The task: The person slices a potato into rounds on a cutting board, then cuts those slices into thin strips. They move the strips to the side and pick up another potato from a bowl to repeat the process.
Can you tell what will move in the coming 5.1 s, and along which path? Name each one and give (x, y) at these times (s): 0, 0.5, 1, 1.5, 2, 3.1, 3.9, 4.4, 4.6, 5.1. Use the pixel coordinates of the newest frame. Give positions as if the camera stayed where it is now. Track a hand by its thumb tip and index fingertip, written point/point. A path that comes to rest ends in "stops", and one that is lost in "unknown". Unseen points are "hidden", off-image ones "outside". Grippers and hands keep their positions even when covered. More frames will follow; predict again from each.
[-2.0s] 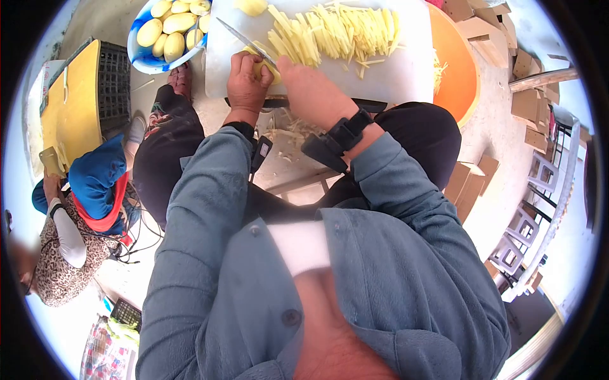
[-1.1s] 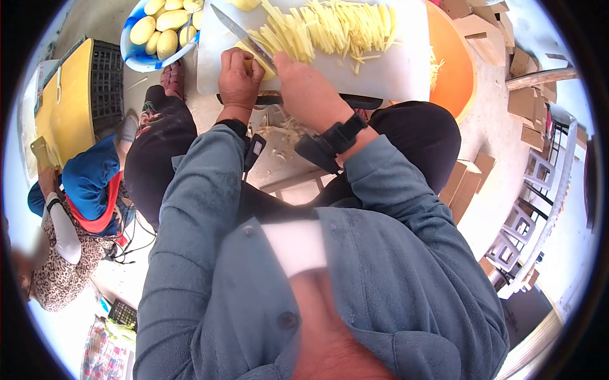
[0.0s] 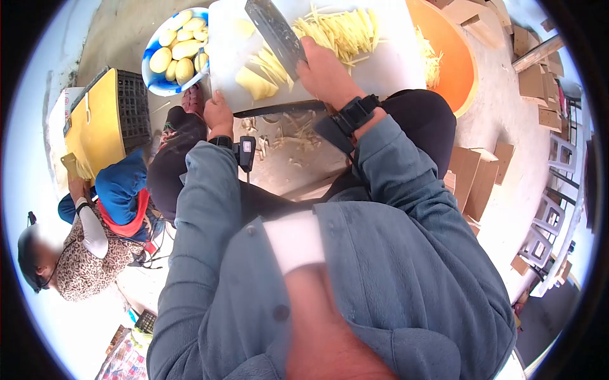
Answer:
cleaver knife: (278, 36) (261, 61) (249, 78) (245, 89) (247, 85) (248, 84) (242, 89) (256, 71) (252, 82) (241, 91)
white cutting board: (315, 46) (314, 59) (307, 64) stops
stack of potato slices: (256, 83) (256, 83) (262, 102) (258, 106) (260, 104) (262, 103) (256, 107) stops
left hand: (217, 89)/(218, 100) (224, 109)/(224, 119) (265, 106)/(260, 97) (269, 106)/(260, 96) (271, 104)/(259, 94) (269, 104)/(258, 96) stops
right hand: (302, 62)/(304, 51) (290, 81)/(289, 68) (288, 93)/(282, 86) (287, 113)/(282, 105) (283, 112)/(281, 106) (291, 110)/(287, 103) (280, 114)/(277, 106) (291, 95)/(286, 86) (295, 107)/(289, 99) (283, 116)/(281, 110)

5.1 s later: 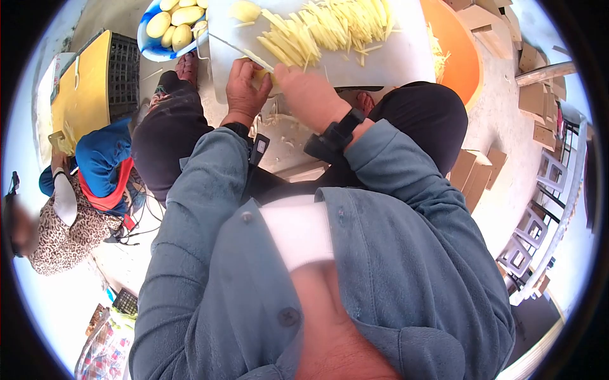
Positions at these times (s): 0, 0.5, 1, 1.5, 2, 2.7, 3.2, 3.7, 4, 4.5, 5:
cleaver knife: (245, 54) (248, 49) (264, 39) (258, 51) (248, 51) (259, 42) (250, 52) (244, 50) (256, 45) (250, 54) (244, 54)
right hand: (288, 86)/(287, 79) (288, 79)/(285, 72) (295, 69)/(292, 59) (297, 77)/(294, 68) (291, 82)/(287, 72) (296, 71)/(291, 62) (293, 83)/(288, 73) (283, 79)/(281, 71) (291, 75)/(289, 65) (291, 85)/(288, 76) (285, 83)/(280, 75)

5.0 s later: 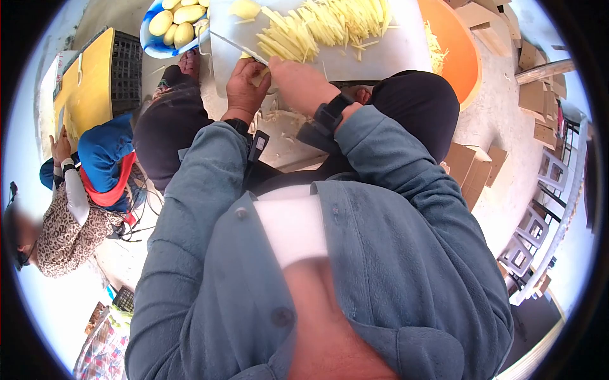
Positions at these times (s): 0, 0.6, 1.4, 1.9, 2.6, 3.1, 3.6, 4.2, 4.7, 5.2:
cleaver knife: (244, 50) (255, 42) (244, 51) (248, 48) (249, 50) (243, 49) (243, 51) (250, 46) (245, 53) (242, 51)
right hand: (284, 78)/(278, 70) (293, 72)/(289, 63) (283, 81)/(278, 71) (281, 77)/(279, 69) (290, 79)/(286, 70) (284, 78)/(280, 70) (282, 78)/(279, 72) (290, 75)/(286, 66) (286, 80)/(281, 72) (284, 78)/(278, 70)

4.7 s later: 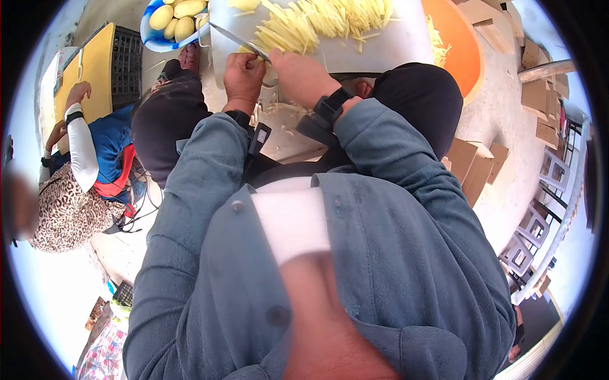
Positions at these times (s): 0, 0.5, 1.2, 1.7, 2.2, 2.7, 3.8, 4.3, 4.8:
cleaver knife: (244, 44) (241, 42) (238, 41) (238, 44) (236, 35) (231, 43) (227, 36) (254, 24) (266, 41)
left hand: (263, 64)/(255, 57) (259, 61)/(251, 55) (251, 53)/(239, 48) (250, 53)/(240, 49) (247, 52)/(236, 49) (243, 53)/(237, 52) (240, 53)/(238, 55) (250, 48)/(249, 41) (245, 52)/(239, 49)
right hand: (285, 70)/(280, 62) (282, 68)/(277, 60) (282, 69)/(277, 60) (272, 67)/(271, 62) (281, 64)/(276, 55) (271, 68)/(269, 62) (268, 64)/(265, 57) (291, 58)/(287, 48) (296, 66)/(292, 60)

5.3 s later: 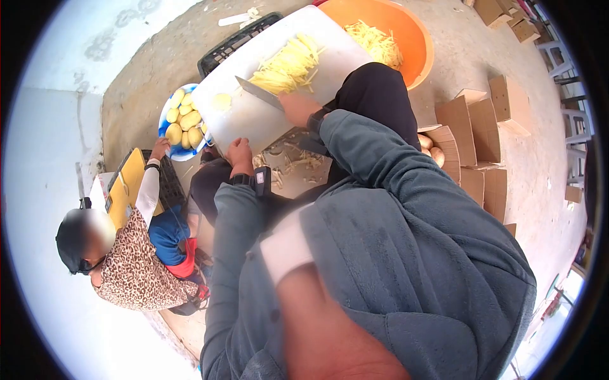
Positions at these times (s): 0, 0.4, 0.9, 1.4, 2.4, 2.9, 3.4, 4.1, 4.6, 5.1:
cleaver knife: (261, 93) (265, 90) (270, 91) (264, 102) (266, 95) (265, 91) (264, 96) (264, 96) (274, 89) (272, 89)
left hand: (245, 139)/(242, 138) (247, 145)/(242, 144) (251, 144)/(245, 143) (266, 133)/(263, 131) (268, 121)/(271, 120) (271, 121)/(274, 120) (269, 126)/(272, 124) (272, 125)/(275, 125) (268, 132)/(271, 130) (269, 133)/(273, 130)
right hand: (288, 105)/(285, 102) (293, 104)/(290, 100) (290, 107)/(289, 103) (280, 113)/(277, 106) (284, 113)/(288, 109) (285, 109)/(289, 103) (282, 113)/(286, 112) (283, 112)/(287, 110) (296, 112)/(293, 107) (294, 110)/(296, 109)

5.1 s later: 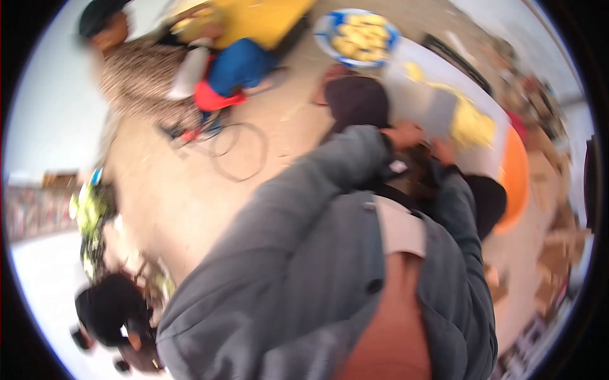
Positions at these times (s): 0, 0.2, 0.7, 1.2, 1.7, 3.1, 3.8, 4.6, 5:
cleaver knife: (439, 114) (439, 115) (442, 120) (445, 106) (447, 100) (459, 100) (455, 99) (441, 100) (435, 97)
peeled potato piece: (414, 71) (414, 71) (414, 71) (414, 71) (414, 71) (417, 76) (421, 108) (422, 112) (424, 113)
left hand: (421, 135)/(421, 137) (417, 131)/(416, 133) (410, 126)/(412, 125) (411, 127)/(413, 126) (386, 65)/(387, 64) (425, 85)/(424, 70) (426, 115)/(431, 104) (425, 118)/(429, 108) (426, 118)/(431, 109)
right hand: (430, 142)/(430, 143) (434, 136)/(433, 139) (438, 141)/(437, 142) (446, 131)/(444, 127) (454, 121)/(452, 115) (463, 134)/(465, 129) (457, 133)/(459, 126) (447, 135)/(447, 125) (443, 138)/(444, 125)

